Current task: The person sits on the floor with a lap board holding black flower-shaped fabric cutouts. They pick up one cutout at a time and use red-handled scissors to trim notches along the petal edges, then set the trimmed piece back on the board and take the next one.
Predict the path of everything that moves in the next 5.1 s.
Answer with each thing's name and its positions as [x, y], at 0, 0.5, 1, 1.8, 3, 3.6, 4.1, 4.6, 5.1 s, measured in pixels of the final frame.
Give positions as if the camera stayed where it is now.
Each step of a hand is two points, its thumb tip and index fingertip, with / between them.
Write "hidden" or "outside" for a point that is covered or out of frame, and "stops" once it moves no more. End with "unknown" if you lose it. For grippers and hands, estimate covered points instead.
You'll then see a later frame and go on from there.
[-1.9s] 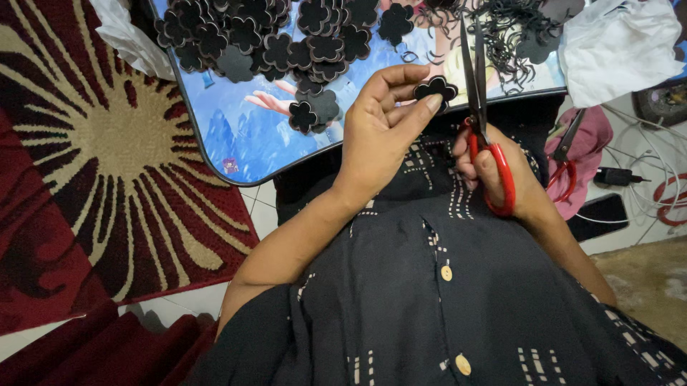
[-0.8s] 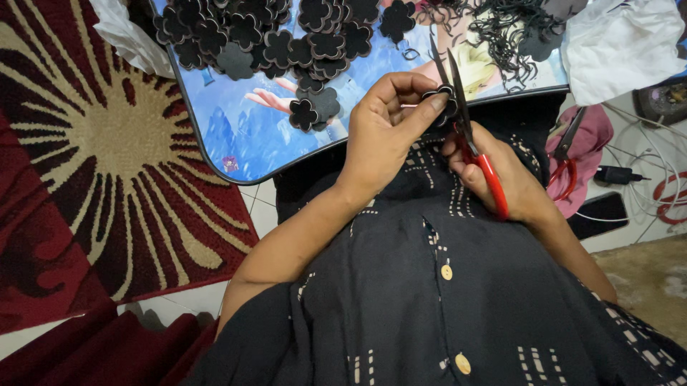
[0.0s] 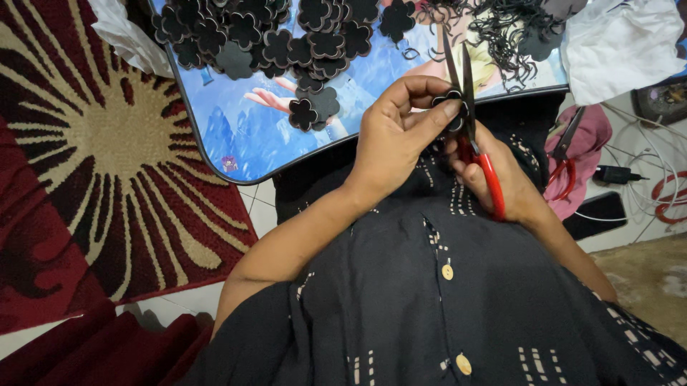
red-handled scissors: [472, 142] [471, 142] [478, 128] [468, 139] [463, 145] stops
black flower-shaped fabric cutout: [449, 110] [449, 113] [426, 60] [406, 70] [430, 104] [431, 102] [428, 99] [425, 97] [434, 103]
left hand: [450, 108]/[446, 89] [446, 111]/[442, 93] [411, 71]/[409, 41] [402, 72]/[397, 46] [434, 111]/[429, 78] [433, 110]/[429, 77] [432, 107]/[426, 76] [425, 102]/[419, 79] [435, 110]/[431, 81]
right hand: [468, 170]/[446, 133] [466, 169]/[442, 138] [478, 157]/[455, 143] [466, 172]/[447, 154] [463, 177]/[443, 143] [463, 174]/[452, 161] [465, 178]/[456, 167] [457, 177]/[460, 171] [460, 175]/[447, 157]

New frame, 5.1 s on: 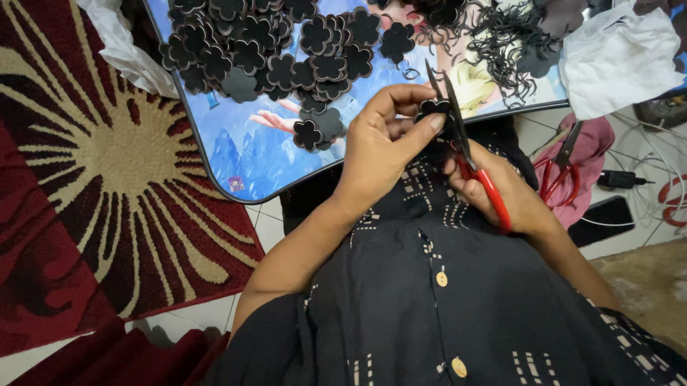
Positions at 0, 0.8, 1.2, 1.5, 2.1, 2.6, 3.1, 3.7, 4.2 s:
red-handled scissors: [465, 155] [477, 139] [466, 146] [460, 149] stops
black flower-shaped fabric cutout: [435, 116] [433, 110] [425, 111] [429, 118] [429, 120] [424, 120] [417, 117] [431, 122] [433, 126]
left hand: [437, 123]/[431, 95] [434, 116]/[425, 95] [428, 114]/[419, 87] [429, 118]/[426, 97] [429, 121]/[426, 99] [426, 122]/[422, 98] [421, 121]/[414, 91] [428, 120]/[424, 104] [432, 125]/[428, 107]
right hand: [463, 186]/[450, 167] [481, 164]/[453, 157] [466, 178]/[445, 161] [457, 185]/[439, 157] [454, 180]/[445, 164] [455, 181]/[450, 170] [453, 178]/[458, 174] [456, 184]/[442, 162] [457, 184]/[444, 165]

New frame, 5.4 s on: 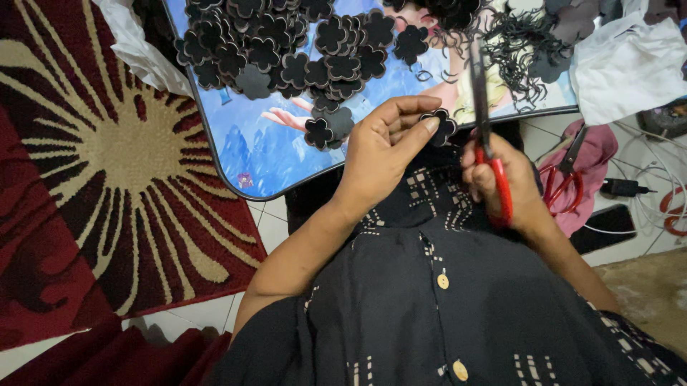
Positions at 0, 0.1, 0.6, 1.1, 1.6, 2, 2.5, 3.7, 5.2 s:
red-handled scissors: [485, 145] [496, 141] [532, 98] [479, 140] [458, 172] [459, 174] [461, 175] [474, 145] [477, 143]
black flower-shaped fabric cutout: [438, 127] [440, 127] [442, 134] [417, 141] [416, 146] [415, 148] [417, 148] [406, 40] hidden
left hand: [432, 126]/[434, 105] [430, 127]/[435, 104] [434, 151]/[439, 117] [414, 140]/[413, 109] [413, 144]/[392, 87] [414, 146]/[396, 85] [417, 147]/[399, 85] [400, 50]/outside [384, 58]/[368, 16]
right hand: [476, 172]/[467, 164] [483, 164]/[476, 157] [452, 136]/[497, 105] [469, 178]/[458, 149] [454, 203]/[449, 186] [454, 205]/[449, 187] [455, 202]/[457, 192] [474, 168]/[465, 174] [475, 162]/[462, 169]

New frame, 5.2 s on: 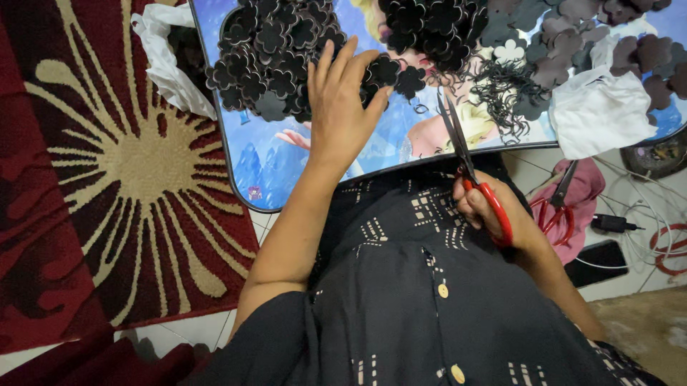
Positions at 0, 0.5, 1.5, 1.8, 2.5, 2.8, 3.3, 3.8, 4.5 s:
red-handled scissors: [471, 174] [471, 173] [470, 175] [475, 187] [472, 186] [467, 187] stops
black flower-shaped fabric cutout: [383, 73] [387, 76] [391, 67] [433, 125] [441, 148] [435, 145] [433, 139] stops
left hand: [387, 93]/[374, 57] [399, 95]/[382, 56] [395, 73]/[384, 68] [433, 132]/[419, 90] [442, 150]/[444, 129] [436, 146]/[432, 123] [435, 144]/[427, 118] stops
right hand: [469, 191]/[458, 197] [471, 189]/[458, 197] [470, 192]/[459, 201] [476, 214]/[456, 198] [467, 212]/[452, 193] [463, 216]/[450, 191] [460, 217]/[446, 189] [461, 214]/[449, 197] [458, 211]/[455, 204]

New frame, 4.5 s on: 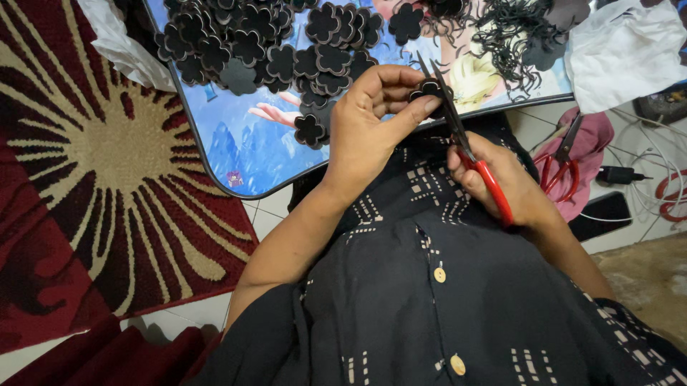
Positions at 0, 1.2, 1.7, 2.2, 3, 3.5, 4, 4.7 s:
black flower-shaped fabric cutout: [427, 96] [447, 115] [446, 116] [436, 116] [427, 105] [434, 109] [435, 109] [426, 101]
left hand: [429, 105]/[418, 79] [450, 122]/[445, 103] [448, 123]/[443, 104] [438, 121]/[435, 98] [432, 110]/[436, 89] [438, 113]/[433, 92] [439, 114]/[433, 94] [429, 109]/[425, 83]
right hand: [460, 177]/[456, 168] [470, 175]/[441, 142] [465, 177]/[447, 154] [461, 176]/[452, 162] [468, 180]/[451, 157] [465, 178]/[447, 148] [463, 174]/[451, 154] [457, 176]/[459, 169]

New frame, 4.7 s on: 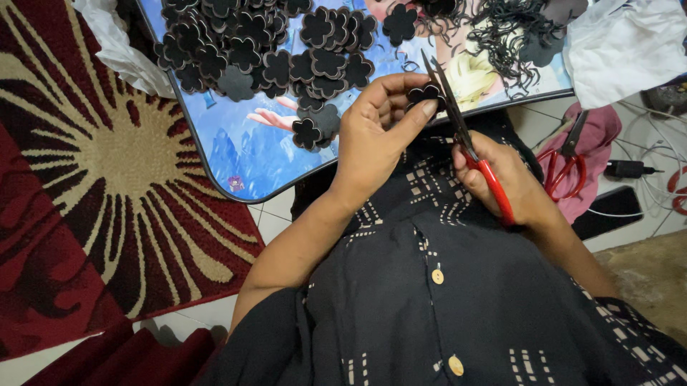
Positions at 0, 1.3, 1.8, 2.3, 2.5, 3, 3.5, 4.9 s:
black flower-shaped fabric cutout: [426, 100] [436, 106] [442, 113] [441, 112] [439, 110] [431, 108] [427, 103] [421, 103]
left hand: [429, 108]/[424, 81] [435, 110]/[432, 83] [442, 116]/[440, 94] [441, 117]/[438, 93] [437, 115]/[434, 92] [430, 112]/[427, 86] [434, 112]/[423, 76] [428, 113]/[413, 72]
right hand: [460, 174]/[462, 167] [469, 179]/[454, 155] [469, 176]/[453, 150] [468, 175]/[459, 158] [468, 174]/[463, 162] [467, 176]/[464, 170] [465, 178]/[455, 158] [465, 181]/[465, 171]

